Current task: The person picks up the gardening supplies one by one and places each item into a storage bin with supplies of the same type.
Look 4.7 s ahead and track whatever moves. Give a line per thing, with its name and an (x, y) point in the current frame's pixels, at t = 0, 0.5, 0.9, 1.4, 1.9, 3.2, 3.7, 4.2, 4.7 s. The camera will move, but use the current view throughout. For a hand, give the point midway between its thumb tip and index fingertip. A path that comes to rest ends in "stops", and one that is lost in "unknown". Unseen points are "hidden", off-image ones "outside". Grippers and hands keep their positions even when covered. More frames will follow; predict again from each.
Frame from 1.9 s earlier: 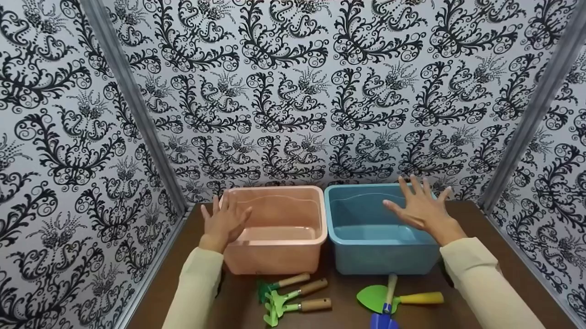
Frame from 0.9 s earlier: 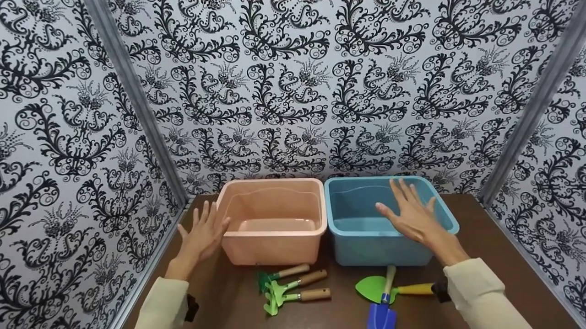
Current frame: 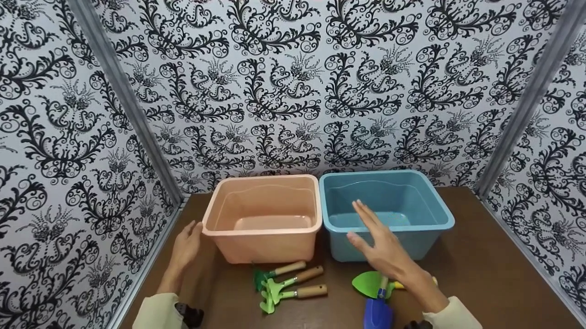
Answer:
light green hand rake with light wooden handle: (294, 294) (294, 294) (294, 294) (294, 294) (294, 294) (295, 294) (297, 296) (298, 274) (298, 250)
left hand: (198, 224) (200, 227) (202, 231) stops
right hand: (353, 220) (336, 240) (326, 257) (319, 277) (318, 289) (315, 294) (317, 288) (321, 273) (321, 252)

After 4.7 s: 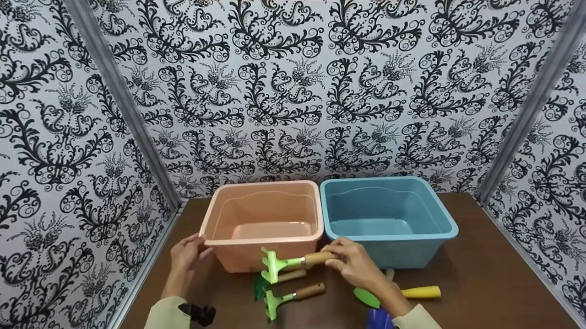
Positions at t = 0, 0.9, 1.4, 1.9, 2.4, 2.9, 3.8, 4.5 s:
light green hand rake with light wooden handle: (299, 260) (282, 223) (270, 217) (264, 227) (268, 234) (279, 235) (263, 236) (263, 236)
right hand: (323, 261) (305, 227) (292, 219) (285, 225) (287, 232) (284, 232) (295, 222) (292, 218)

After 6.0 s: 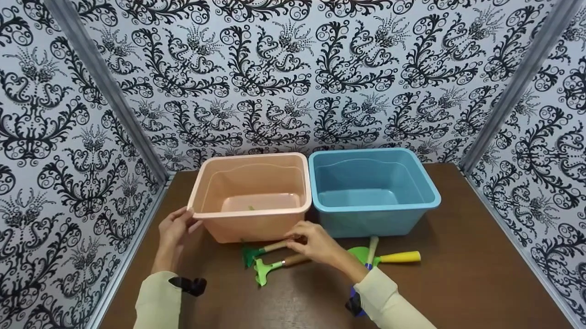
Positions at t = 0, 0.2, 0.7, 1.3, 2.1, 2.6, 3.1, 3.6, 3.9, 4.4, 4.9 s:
light green hand rake with darker wooden handle: (281, 263) (281, 263) (281, 263) (282, 263) (283, 265) (283, 263) (281, 251) (278, 246) (275, 239) (269, 224) (268, 205)
right hand: (287, 244) (291, 249) (293, 258) (296, 260) (301, 262) (302, 261) (302, 249) (297, 244) (293, 238) (290, 223) (286, 207)

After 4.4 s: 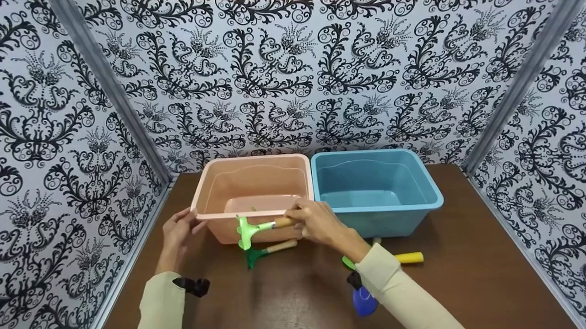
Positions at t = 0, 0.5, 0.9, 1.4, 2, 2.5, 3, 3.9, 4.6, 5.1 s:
light green hand rake with darker wooden handle: (272, 225) (271, 206) (273, 190) (270, 187) (269, 201) (270, 207) (277, 208) (271, 205) stops
right hand: (293, 224) (289, 208) (293, 194) (296, 191) (292, 200) (291, 205) (286, 208) (287, 205) (282, 195) (268, 199)

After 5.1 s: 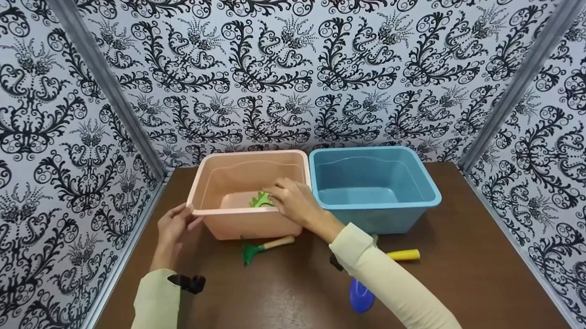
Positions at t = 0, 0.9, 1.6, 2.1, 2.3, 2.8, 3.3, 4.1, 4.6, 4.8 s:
right hand: (266, 196) (266, 227) (267, 244) (273, 246) (275, 248) (280, 246) (285, 255) (286, 248) (286, 239) (285, 239)

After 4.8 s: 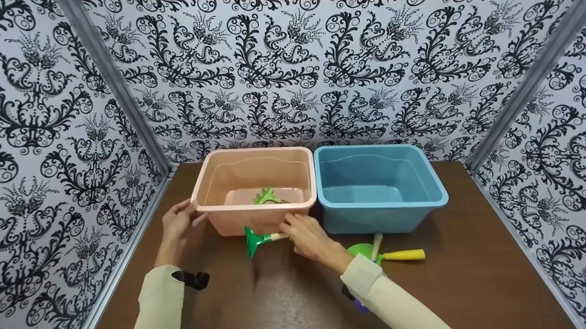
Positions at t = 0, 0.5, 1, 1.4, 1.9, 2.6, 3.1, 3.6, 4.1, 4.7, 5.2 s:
dark green hand rake with pale wooden handle: (274, 237) (273, 221) (275, 201) (275, 191) (276, 185) (274, 195) (275, 201) (273, 202) hidden hidden hidden
right hand: (289, 237) (285, 222) (291, 203) (288, 194) (293, 189) (285, 196) (286, 200) (285, 203) (288, 199) (304, 183) (328, 178)

